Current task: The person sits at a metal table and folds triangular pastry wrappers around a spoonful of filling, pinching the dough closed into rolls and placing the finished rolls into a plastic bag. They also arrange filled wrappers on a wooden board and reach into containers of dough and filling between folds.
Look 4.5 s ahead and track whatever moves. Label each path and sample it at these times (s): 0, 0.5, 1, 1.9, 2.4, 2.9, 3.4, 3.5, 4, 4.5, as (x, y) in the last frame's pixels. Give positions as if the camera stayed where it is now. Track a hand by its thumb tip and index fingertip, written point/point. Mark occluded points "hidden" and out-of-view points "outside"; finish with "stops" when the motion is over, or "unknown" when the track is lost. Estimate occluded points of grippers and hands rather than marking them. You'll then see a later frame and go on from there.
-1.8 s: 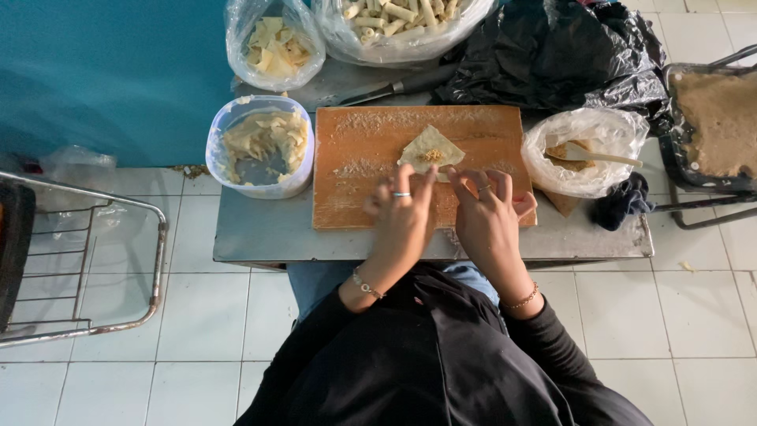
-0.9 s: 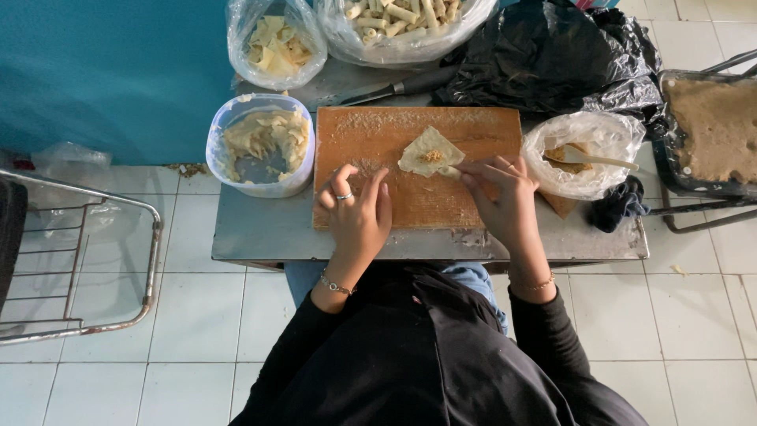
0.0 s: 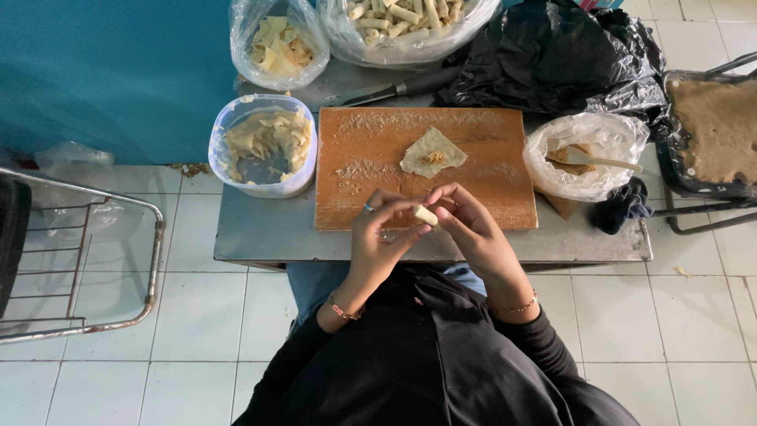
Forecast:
small rolled pastry: (426, 215) (416, 228) (455, 290) (452, 288) (451, 283) (451, 283) (452, 282) (452, 282) (433, 266) (383, 207)
left hand: (427, 230)/(423, 205) (422, 235)/(416, 225) (450, 292)/(452, 278) (446, 289)/(452, 274) (446, 285)/(450, 270) (446, 285)/(449, 270) (447, 284)/(452, 270) (448, 284)/(452, 270) (430, 266)/(430, 254) (389, 214)/(379, 212)
right hand: (440, 213)/(430, 203) (431, 176)/(425, 162) (320, 180)/(298, 167) (271, 175)/(268, 151) (250, 168)/(252, 158) (247, 180)/(245, 153) (249, 181)/(245, 158) (251, 180)/(249, 158) (252, 164)/(254, 147) (442, 214)/(462, 187)

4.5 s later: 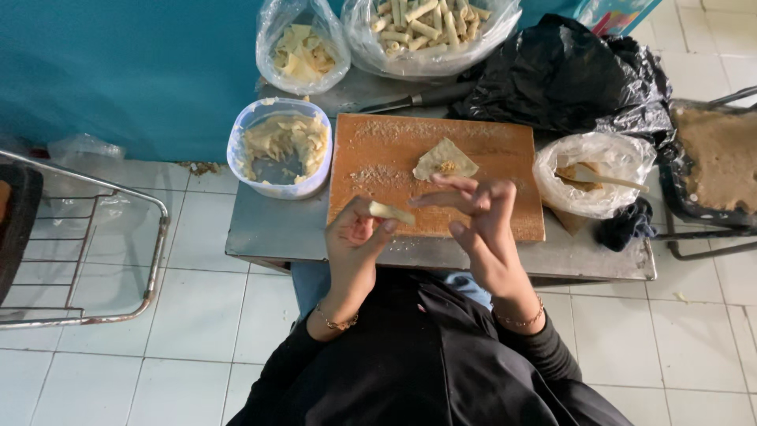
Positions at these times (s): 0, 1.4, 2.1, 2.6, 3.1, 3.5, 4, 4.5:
small rolled pastry: (392, 213) (415, 236) (396, 233) (415, 241) (416, 243) (412, 238) stops
left hand: (396, 221)/(387, 218) (419, 245)/(411, 235) (409, 236)/(393, 234) (421, 250)/(409, 242) (419, 250)/(409, 244) (418, 244)/(403, 240) (418, 247)/(411, 231) (415, 247)/(409, 230)
right hand: (450, 223)/(472, 197) (462, 257)/(481, 247) (444, 275)/(454, 257) (451, 281)/(464, 252) (449, 285)/(465, 249) (450, 286)/(466, 255) (478, 278)/(488, 249) (468, 274)/(481, 250)

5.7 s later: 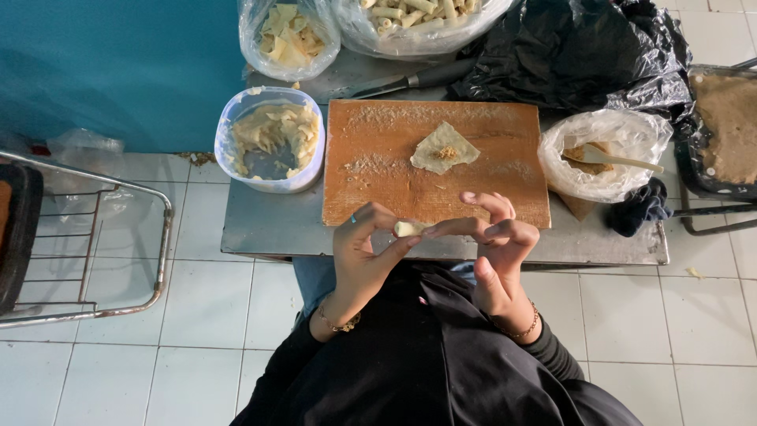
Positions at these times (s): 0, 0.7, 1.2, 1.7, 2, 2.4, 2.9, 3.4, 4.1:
small rolled pastry: (410, 230) (414, 228) (410, 226) (405, 227) (413, 231) (432, 144) hidden hidden hidden
left hand: (417, 238)/(407, 232) (418, 239)/(412, 227) (414, 237)/(407, 226) (409, 237)/(406, 220) (414, 239)/(412, 230) (403, 209)/(404, 198) (414, 195)/(412, 185) (422, 156)/(411, 151) (425, 146)/(427, 134)
right hand: (475, 255)/(488, 234) (452, 260)/(470, 241) (467, 262)/(476, 233) (449, 260)/(452, 221) (419, 245)/(438, 220) (456, 152)/(464, 140) (497, 79)/(512, 62) (467, 160)/(479, 147) (470, 150)/(480, 132)

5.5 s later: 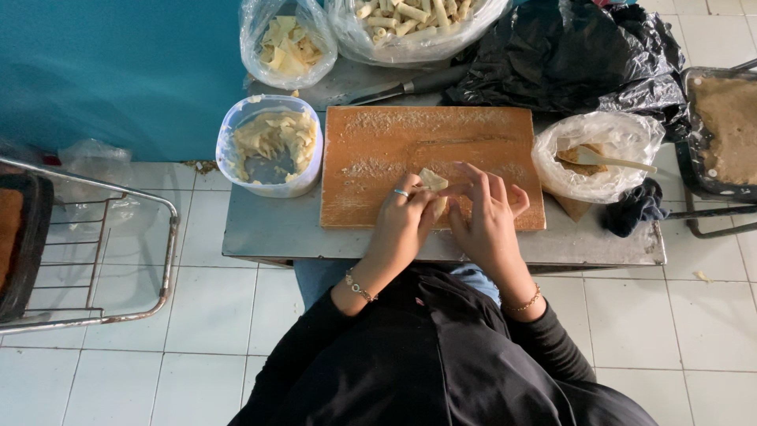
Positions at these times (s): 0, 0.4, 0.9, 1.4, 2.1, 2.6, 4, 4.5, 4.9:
left hand: (437, 205)/(434, 193) (436, 227)/(433, 197) (434, 220)/(436, 198) (434, 212)/(430, 205) (434, 204)/(432, 195) (429, 194)/(423, 190) (426, 202)/(425, 193) (424, 206)/(420, 194) (427, 195)/(419, 188)
right hand: (452, 203)/(460, 167) (446, 218)/(458, 165) (444, 215)/(450, 173) (447, 211)/(450, 171) (447, 204)/(446, 187) (444, 197)/(445, 192) (437, 206)/(434, 199) (442, 205)/(439, 193) (439, 199)/(438, 190)

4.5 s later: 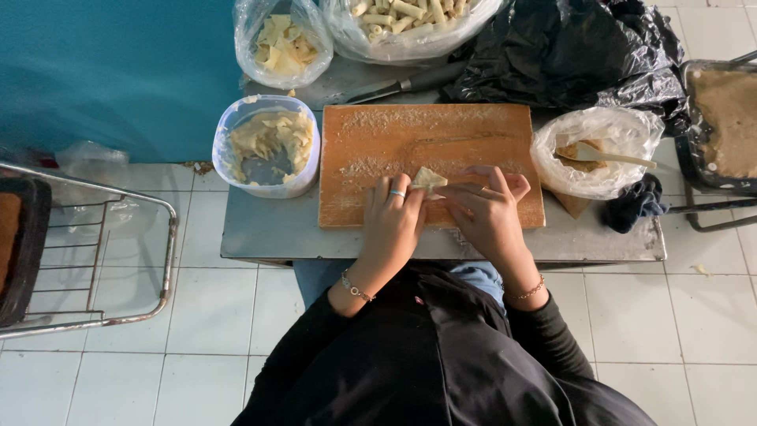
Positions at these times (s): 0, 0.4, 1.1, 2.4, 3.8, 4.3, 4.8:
triangular pastry wrapper with filling: (428, 183) (429, 179) (427, 178) (423, 173) (417, 162) hidden hidden
left hand: (423, 205)/(419, 193) (426, 193)/(418, 186) (425, 194)/(422, 187) (425, 191)/(413, 162) (391, 201)/(396, 187) (386, 198)/(390, 188) (399, 199)/(406, 191)
right hand: (442, 204)/(438, 191) (439, 197)/(437, 188) (439, 197)/(437, 185) (445, 185)/(425, 162) (427, 171)/(413, 146) (457, 87)/(461, 37) (536, 104)/(538, 88)

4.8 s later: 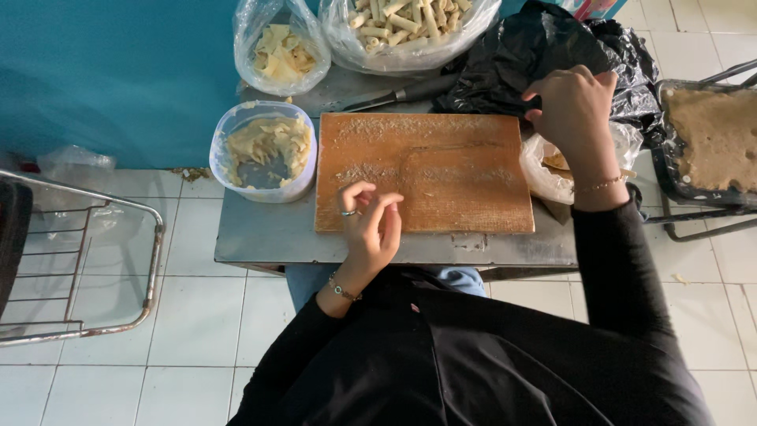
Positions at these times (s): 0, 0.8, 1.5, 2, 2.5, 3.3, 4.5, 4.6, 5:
black plastic bag: (551, 64) (576, 56) (580, 53) (580, 54) (581, 54) (581, 53) (545, 50) (548, 62) (548, 62)
stack of pastry wrappers: hidden (531, 73) (543, 75) (547, 77) (547, 77) (551, 78) (553, 95) (541, 98) (444, 160)
left hand: (392, 206)/(399, 198) (507, 87)/(519, 54) (508, 82)/(525, 48) (508, 83)/(527, 51) (508, 88)/(528, 53) (510, 90)/(526, 52) (530, 85)/(525, 88) (505, 78)/(535, 82) (452, 160)/(434, 118)
right hand: (523, 117)/(525, 102) (552, 77)/(550, 74) (557, 80)/(561, 78) (559, 71)/(570, 75) (557, 77)/(555, 67) (562, 69)/(579, 66) (587, 99)/(607, 79) (577, 101)/(594, 82) (532, 126)/(521, 114)

